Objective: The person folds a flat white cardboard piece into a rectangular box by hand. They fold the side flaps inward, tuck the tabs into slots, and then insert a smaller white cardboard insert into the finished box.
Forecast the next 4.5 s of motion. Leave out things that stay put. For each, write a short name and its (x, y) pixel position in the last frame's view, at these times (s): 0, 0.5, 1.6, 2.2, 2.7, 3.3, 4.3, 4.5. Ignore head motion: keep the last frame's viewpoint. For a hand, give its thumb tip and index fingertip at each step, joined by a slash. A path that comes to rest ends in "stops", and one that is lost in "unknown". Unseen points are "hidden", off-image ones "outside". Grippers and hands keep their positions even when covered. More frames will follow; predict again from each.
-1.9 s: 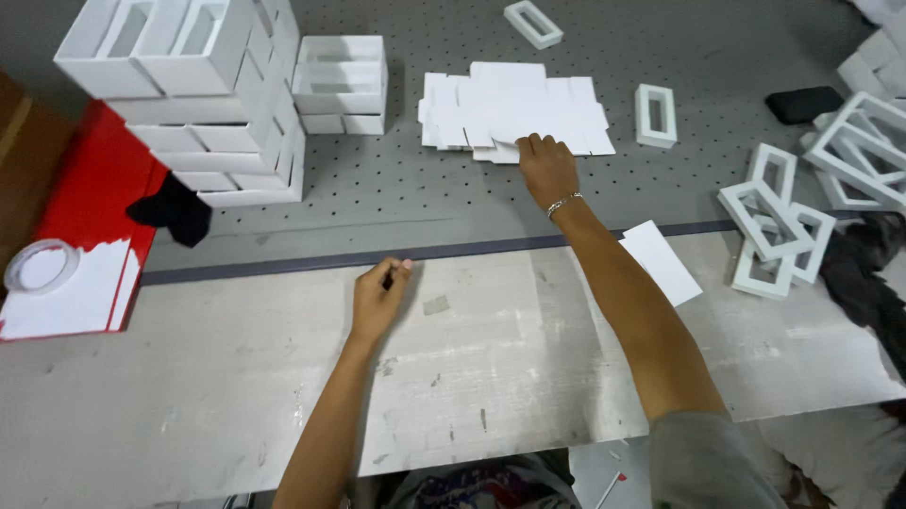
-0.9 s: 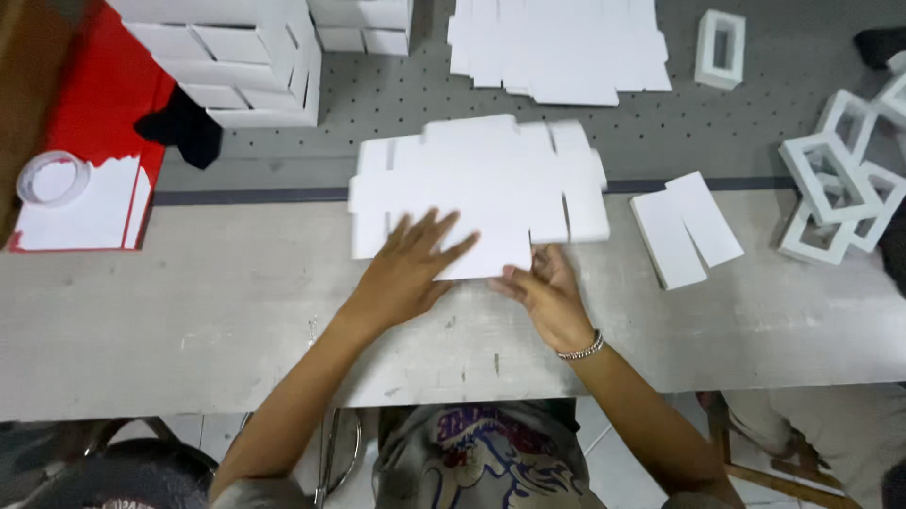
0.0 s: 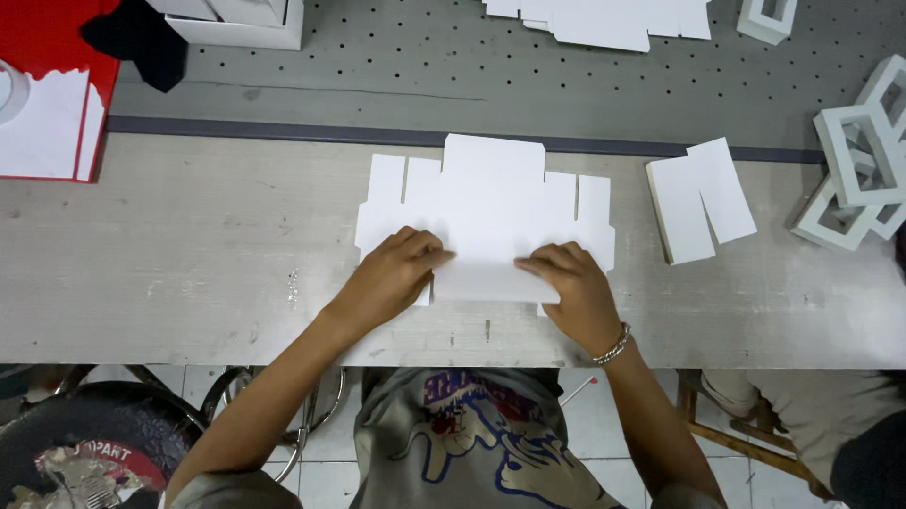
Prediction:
left hand: (426, 275)/(446, 262) (456, 252)/(479, 247) (442, 242)/(451, 226) (442, 295)/(458, 286) (477, 330)/(485, 280) (481, 332)/(484, 273) (465, 244)/(486, 208) (468, 245)/(496, 208)
right hand: (547, 288)/(519, 267) (511, 242)/(519, 239) (535, 244)/(542, 233) (528, 298)/(521, 287) (521, 303)/(512, 278) (515, 331)/(518, 278) (516, 250)/(518, 196) (514, 245)/(513, 188)

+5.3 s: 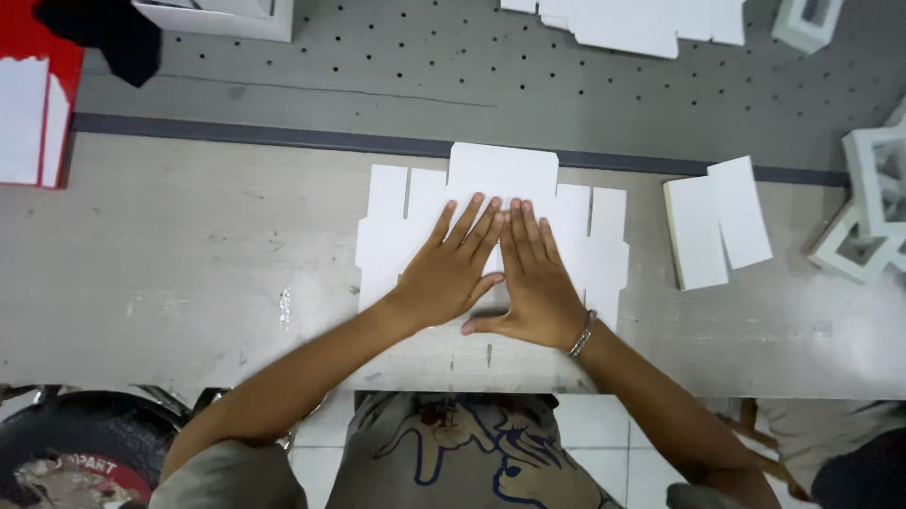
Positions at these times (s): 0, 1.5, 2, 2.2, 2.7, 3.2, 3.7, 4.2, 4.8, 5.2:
white die-cut cardboard box blank: (493, 247) (461, 260) (479, 260) (481, 259) (483, 247) (483, 254) (486, 256) (484, 243) stops
left hand: (501, 277)/(502, 218) (414, 314)/(463, 300) (427, 299)/(445, 291) (440, 287)/(444, 265) (457, 293)/(480, 267) (475, 297)/(430, 212) (432, 333)/(454, 319) (449, 296)/(472, 275) (495, 411)/(482, 288) (474, 322)/(478, 282)
right hand: (459, 340)/(502, 219) (540, 420)/(529, 364) (551, 314)/(517, 288) (540, 295)/(520, 288) (499, 294)/(492, 262) (521, 278)/(565, 215) (523, 346)/(504, 319) (515, 294)/(529, 246) (473, 393)/(481, 296) (518, 329)/(517, 290)

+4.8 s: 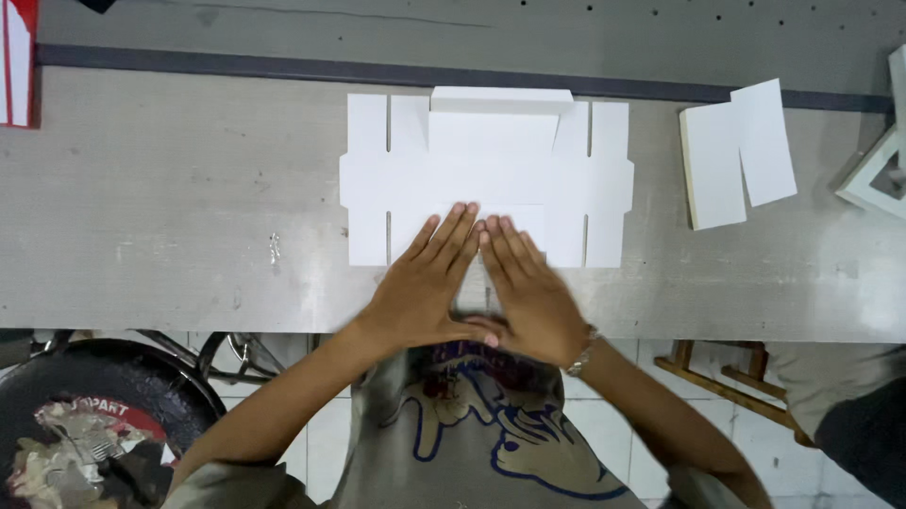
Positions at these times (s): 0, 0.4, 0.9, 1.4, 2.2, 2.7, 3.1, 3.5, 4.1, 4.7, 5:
white die-cut cardboard box blank: (487, 181) (486, 183) (484, 181) (484, 178) (475, 194) (497, 161) (492, 188) (494, 192) (493, 176) (490, 163) (490, 164)
left hand: (496, 352)/(482, 228) (473, 265)/(477, 222) (452, 235)/(461, 218) (462, 214)/(481, 170) (482, 243)/(496, 203) (470, 322)/(460, 233) (464, 383)/(486, 267) (440, 314)/(470, 278) (442, 281)/(460, 259) (442, 219)/(407, 154) (459, 220)/(477, 207)
right hand: (476, 338)/(481, 238) (520, 271)/(520, 230) (516, 234)/(505, 215) (510, 200)/(500, 169) (535, 176)/(593, 89) (578, 156)/(603, 151) (519, 349)/(499, 264) (515, 332)/(504, 261) (546, 295)/(521, 231) (524, 222)/(558, 156) (522, 221)/(499, 197)

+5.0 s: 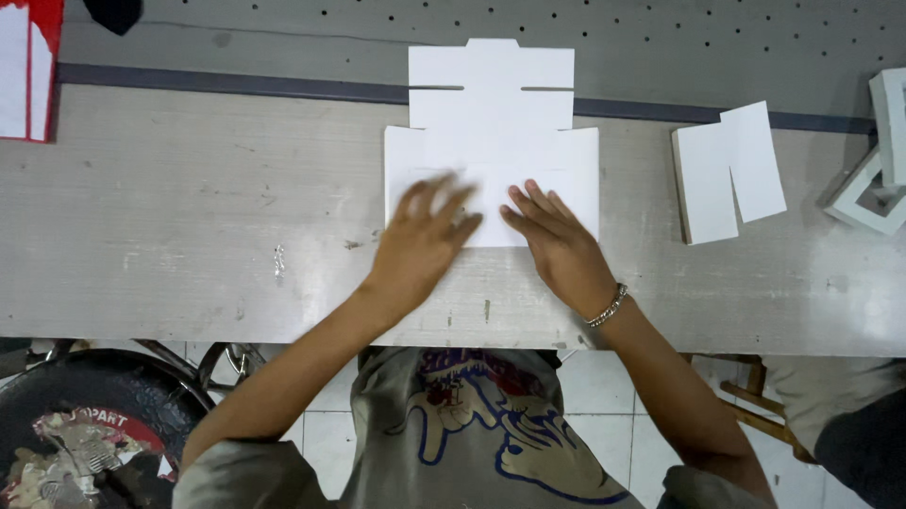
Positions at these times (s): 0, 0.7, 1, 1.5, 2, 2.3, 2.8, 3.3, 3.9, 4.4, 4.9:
white die-cut cardboard box blank: (491, 177) (503, 182) (506, 140) (514, 139) (516, 133) (512, 137) (513, 137) (512, 124) (505, 117) (503, 141) (491, 245)
left hand: (460, 230)/(478, 218) (463, 224)/(467, 148) (463, 255)/(467, 257) (455, 260)/(469, 251) (477, 227)/(492, 214) (489, 302)/(500, 222) (486, 240)/(491, 209) (481, 182)/(499, 156) (510, 204)/(501, 105) (489, 214)/(496, 178) (452, 297)/(451, 296)
right hand: (521, 233)/(500, 209) (512, 231)/(526, 158) (539, 263)/(541, 259) (528, 271)/(514, 253) (525, 226)/(524, 212) (479, 289)/(498, 216) (511, 246)/(509, 208) (523, 189)/(532, 141) (425, 218)/(442, 123) (635, 135)/(569, 90) (570, 143)/(607, 77)

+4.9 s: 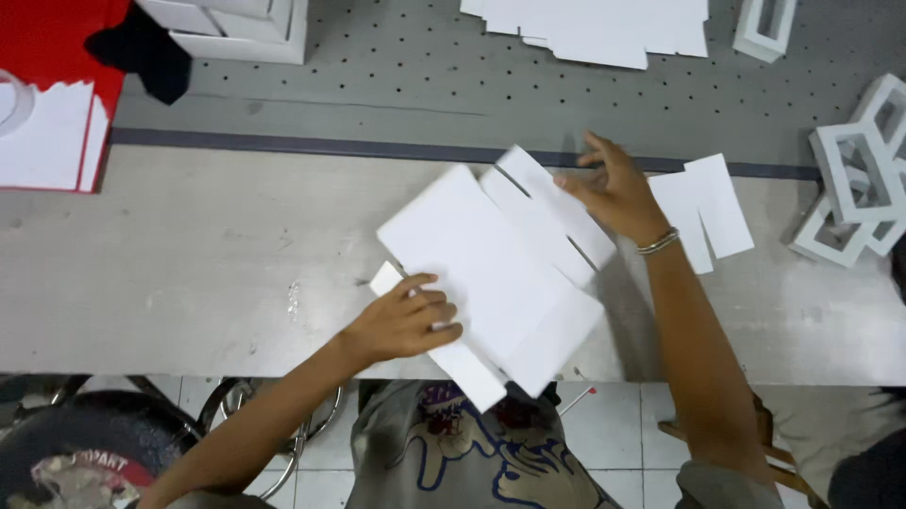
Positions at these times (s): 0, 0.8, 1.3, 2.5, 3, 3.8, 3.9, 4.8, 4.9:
white die-cut cardboard box blank: (491, 279) (518, 229) (515, 285) (514, 287) (516, 278) (352, 168) (345, 218) (396, 239) (393, 240)
left hand: (456, 327)/(455, 326) (445, 271)/(448, 236) (447, 392)/(439, 307) (436, 299)/(435, 255) (440, 289)/(424, 239) (403, 245)/(380, 227) (445, 268)/(420, 256) (439, 260)/(449, 256) (442, 259)/(440, 255)
right hand: (558, 188)/(587, 134) (523, 240)/(554, 178) (441, 359)/(436, 321) (447, 301)/(471, 254) (441, 341)/(442, 285) (456, 329)/(449, 301) (445, 303)/(428, 274) (490, 262)/(475, 250) (482, 255)/(479, 214)

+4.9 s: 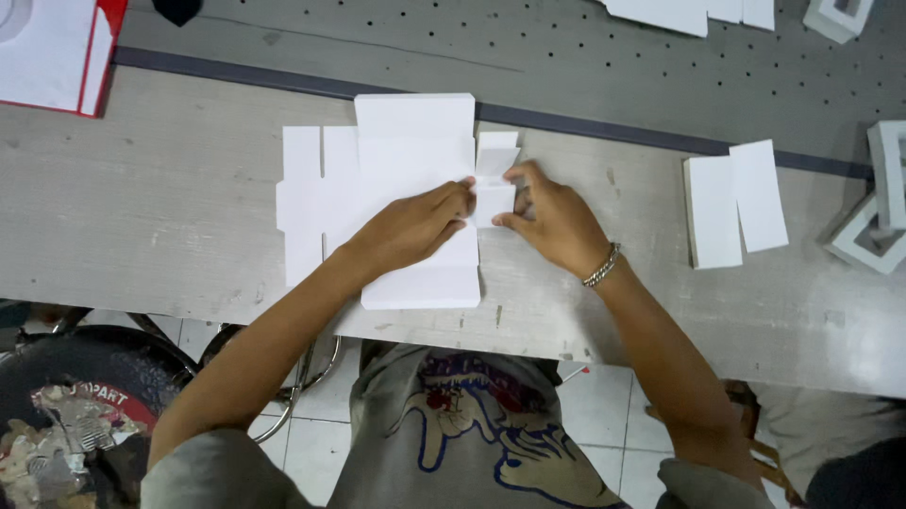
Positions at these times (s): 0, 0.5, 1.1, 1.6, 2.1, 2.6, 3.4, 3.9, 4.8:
white die-cut cardboard box blank: (415, 198) (415, 198) (424, 198) (466, 198) (491, 188) (496, 178) (494, 175) (493, 171) (507, 154)
left hand: (465, 223)/(463, 219) (470, 241)/(485, 223) (357, 144)/(325, 74) (368, 214)/(357, 163) (423, 247)/(384, 206) (434, 247)/(451, 222) (473, 284)/(483, 222) (487, 245)/(485, 175) (467, 227)/(476, 199)
right hand: (506, 223)/(508, 179) (492, 245)/(491, 211) (507, 219)/(515, 214) (613, 159)/(641, 119) (541, 298)/(513, 259) (547, 231)/(539, 217) (497, 274)/(498, 215) (501, 256)/(507, 190) (519, 238)/(535, 211)

